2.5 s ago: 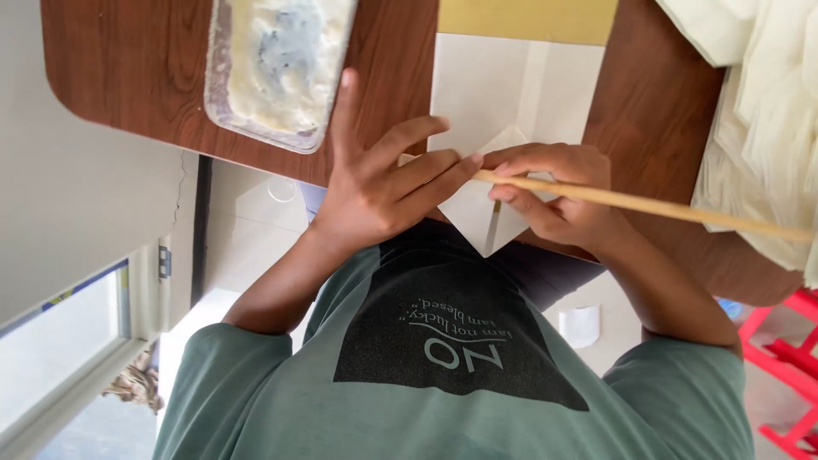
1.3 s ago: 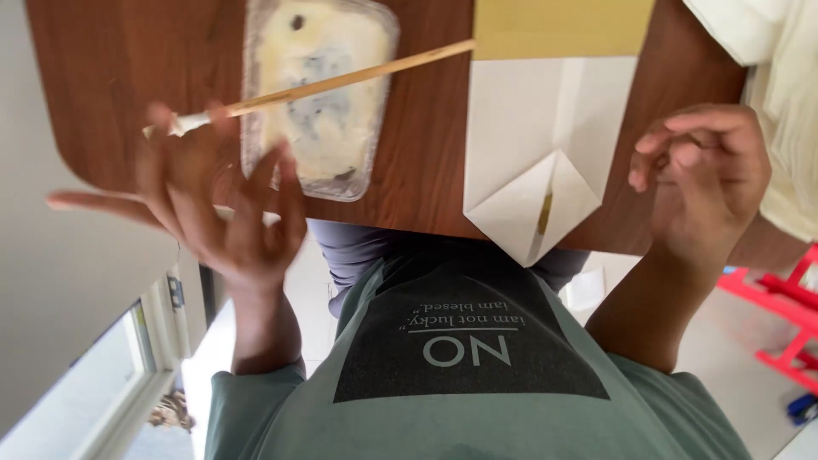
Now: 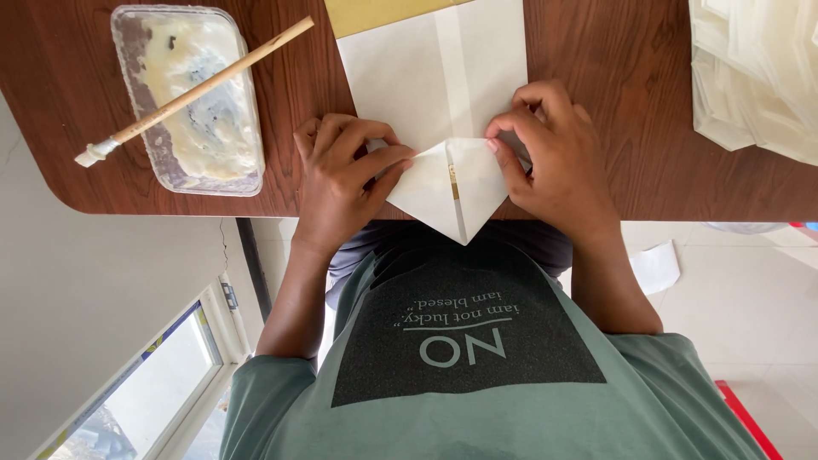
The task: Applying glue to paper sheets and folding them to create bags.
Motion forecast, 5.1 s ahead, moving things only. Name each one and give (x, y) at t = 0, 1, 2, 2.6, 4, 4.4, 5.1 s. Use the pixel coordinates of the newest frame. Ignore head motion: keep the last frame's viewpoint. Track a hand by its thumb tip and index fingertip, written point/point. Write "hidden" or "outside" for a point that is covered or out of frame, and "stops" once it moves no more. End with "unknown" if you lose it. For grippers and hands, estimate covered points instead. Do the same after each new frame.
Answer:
white paper bag: (441, 109) (438, 114) (442, 122) (413, 121) (419, 139) (414, 129) (411, 117)
yellow cardboard template: (383, 11) (358, 25) hidden hidden hidden hidden hidden
left hand: (409, 152)/(411, 155) (399, 166)/(411, 172) (431, 233)/(441, 194) (398, 223)/(401, 215) (413, 245)/(409, 239) (399, 209)/(391, 205) (401, 194)/(403, 185)
right hand: (494, 141)/(494, 136) (461, 179)/(453, 188) (456, 251)/(453, 208) (438, 219)/(443, 219) (432, 238)/(441, 243) (426, 201)/(438, 206) (413, 175)/(429, 178)

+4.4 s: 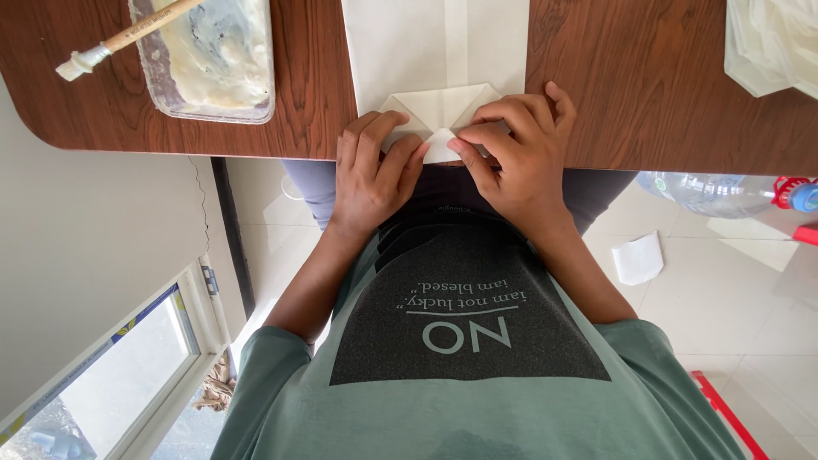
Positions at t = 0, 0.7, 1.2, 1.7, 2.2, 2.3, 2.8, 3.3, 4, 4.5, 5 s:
wooden glue brush: (166, 15) (166, 15) (166, 15) (166, 15) (166, 15) (166, 15) outside (371, 100) (297, 12) outside outside
white paper bag: (438, 61) (436, 47) (437, 48) (429, 48) (455, 90) (467, 58) outside outside stops
left hand: (423, 143)/(413, 141) (425, 126)/(429, 113) (428, 151)/(420, 106) (424, 131)/(370, 67) (414, 168)/(406, 144) (424, 139)/(406, 106) (194, 15)/outside (315, 93)/(323, 66) (289, 85)/(97, 28) (293, 82)/(105, 29) (298, 83)/(114, 31)
right hand: (453, 134)/(463, 141) (442, 102)/(459, 105) (438, 151)/(449, 110) (493, 81)/(520, 37) (544, 134)/(572, 82) (561, 104)/(594, 49) (518, 8)/outside (353, 96)/outside (230, 1)/outside (232, 27)/(242, 12) outside

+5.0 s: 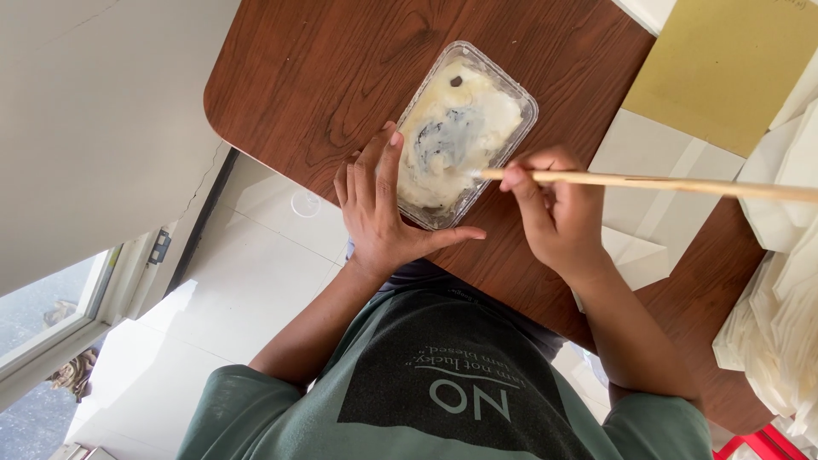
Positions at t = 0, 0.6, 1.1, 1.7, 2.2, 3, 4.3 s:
wooden glue brush: (645, 183) (588, 252) (610, 259) (680, 203) outside outside (768, 340)
left hand: (488, 236)/(394, 138) (489, 236)/(394, 140) (489, 236)/(394, 140) (488, 238)/(395, 137) (505, 254)/(417, 147) (596, 268)/(611, 243) (581, 275)/(611, 242)
right hand: (509, 172)/(513, 179) (499, 178)/(510, 175) (511, 182)/(518, 179) (550, 159)/(551, 159) (792, 190)/(779, 189) (761, 320)/(730, 301) (626, 312)/(613, 306)

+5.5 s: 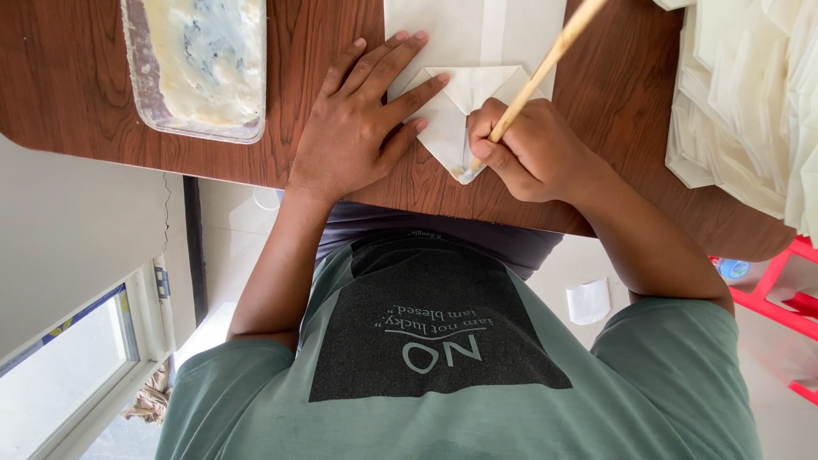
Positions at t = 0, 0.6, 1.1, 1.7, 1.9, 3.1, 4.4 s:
wooden glue brush: (539, 77) (538, 70) (614, 225) (649, 185) (613, 267) (618, 248) (641, 233)
right hand: (475, 141)/(478, 147) (491, 103)/(492, 112) (535, 185)/(536, 178) (570, 156)/(562, 157) (545, 193)/(538, 185) (514, 191)/(505, 180) (529, 204)/(519, 194)

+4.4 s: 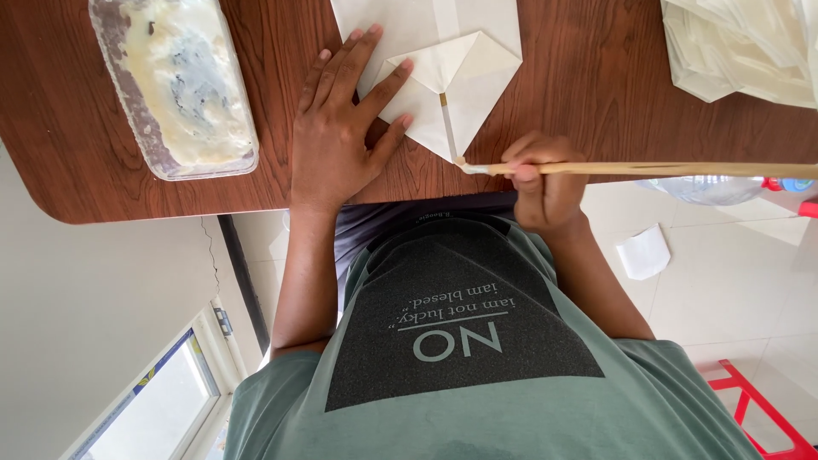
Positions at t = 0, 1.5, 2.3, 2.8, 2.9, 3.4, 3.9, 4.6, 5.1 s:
wooden glue brush: (645, 169) (622, 74) (630, 176) (592, 131) (598, 85) (533, 128) (250, 136) (211, 100) (208, 102)
left hand: (409, 109)/(409, 61) (380, 103)/(404, 64) (385, 102)/(405, 64) (388, 103)/(403, 65) (388, 102)/(403, 64) (383, 183)/(388, 163) (152, 203)/(174, 191) (139, 152)/(131, 143) (354, 188)/(357, 176)
right hand: (522, 168)/(513, 161) (491, 135)/(488, 144) (526, 155)/(517, 151) (460, 140)/(462, 143) (470, 140)/(477, 155) (406, 172)/(422, 154) (360, 101)/(426, 16) (261, 141)/(219, 98) (444, 165)/(441, 154)

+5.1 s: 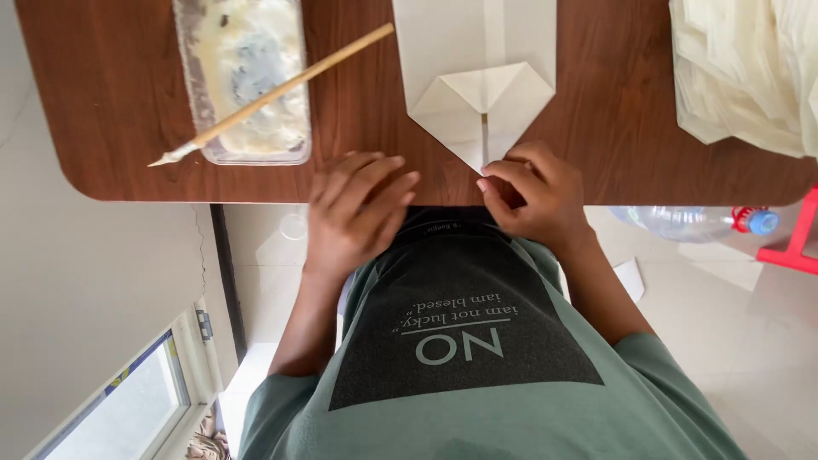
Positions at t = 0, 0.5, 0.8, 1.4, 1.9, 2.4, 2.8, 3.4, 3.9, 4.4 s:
white paper bag: (478, 61) (479, 66) (480, 67) (476, 77) (471, 70) (468, 58) (468, 58) (467, 58) (469, 70) (488, 122)
left hand: (409, 188)/(414, 177) (449, 144)/(457, 127) (452, 149)/(456, 129) (460, 158)/(444, 154) (448, 143)/(436, 147) (448, 145)/(466, 127) (443, 145)/(469, 120) (460, 128)/(460, 117) (468, 192)/(458, 132) (472, 214)/(475, 207)
right hand: (486, 176)/(484, 166) (490, 171)/(499, 170) (498, 172)/(504, 169) (498, 153)/(496, 159) (504, 130)/(513, 131) (496, 118)/(506, 117) (485, 115)/(500, 119) (475, 110)/(492, 79) (483, 163)/(498, 144) (527, 228)/(519, 264)

